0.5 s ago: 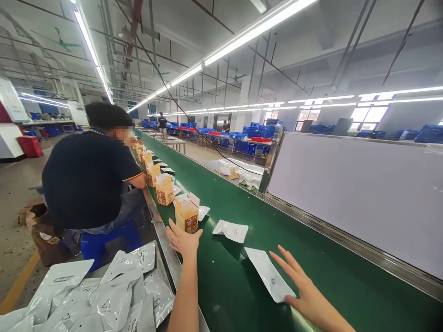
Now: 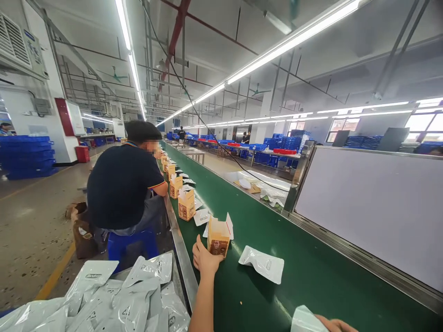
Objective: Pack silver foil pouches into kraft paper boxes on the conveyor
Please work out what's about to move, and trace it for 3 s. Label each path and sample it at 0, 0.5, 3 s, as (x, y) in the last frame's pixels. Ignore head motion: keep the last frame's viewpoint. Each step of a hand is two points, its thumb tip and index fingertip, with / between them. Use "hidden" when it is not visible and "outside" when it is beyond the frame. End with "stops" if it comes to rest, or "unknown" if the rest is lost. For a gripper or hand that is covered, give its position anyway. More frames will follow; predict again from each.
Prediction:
kraft paper box: (219, 237) (232, 245) hidden
silver foil pouch: (256, 244) (317, 289) hidden
kraft paper box: (186, 205) (186, 205) (239, 260)
left hand: (219, 257)/(199, 237) (231, 266)/(214, 243) (220, 272)/(208, 237)

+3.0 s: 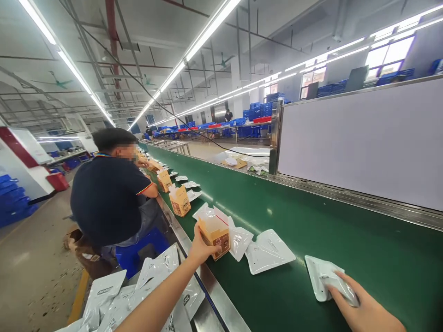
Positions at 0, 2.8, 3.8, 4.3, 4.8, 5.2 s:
kraft paper box: (180, 201) (237, 244) hidden hidden hidden hidden
kraft paper box: (164, 180) (164, 180) (164, 180) (190, 203) (239, 239) (286, 310)
silver foil pouch: hidden hidden (290, 297) (290, 297) (320, 300) (304, 304)
left hand: (220, 247)/(203, 222) (231, 257)/(231, 224) (182, 224)/(174, 219) (194, 212)/(184, 203) (222, 244)/(222, 222) (253, 294)/(245, 263)
right hand: (336, 283)/(343, 277) (312, 302)/(303, 310) unknown

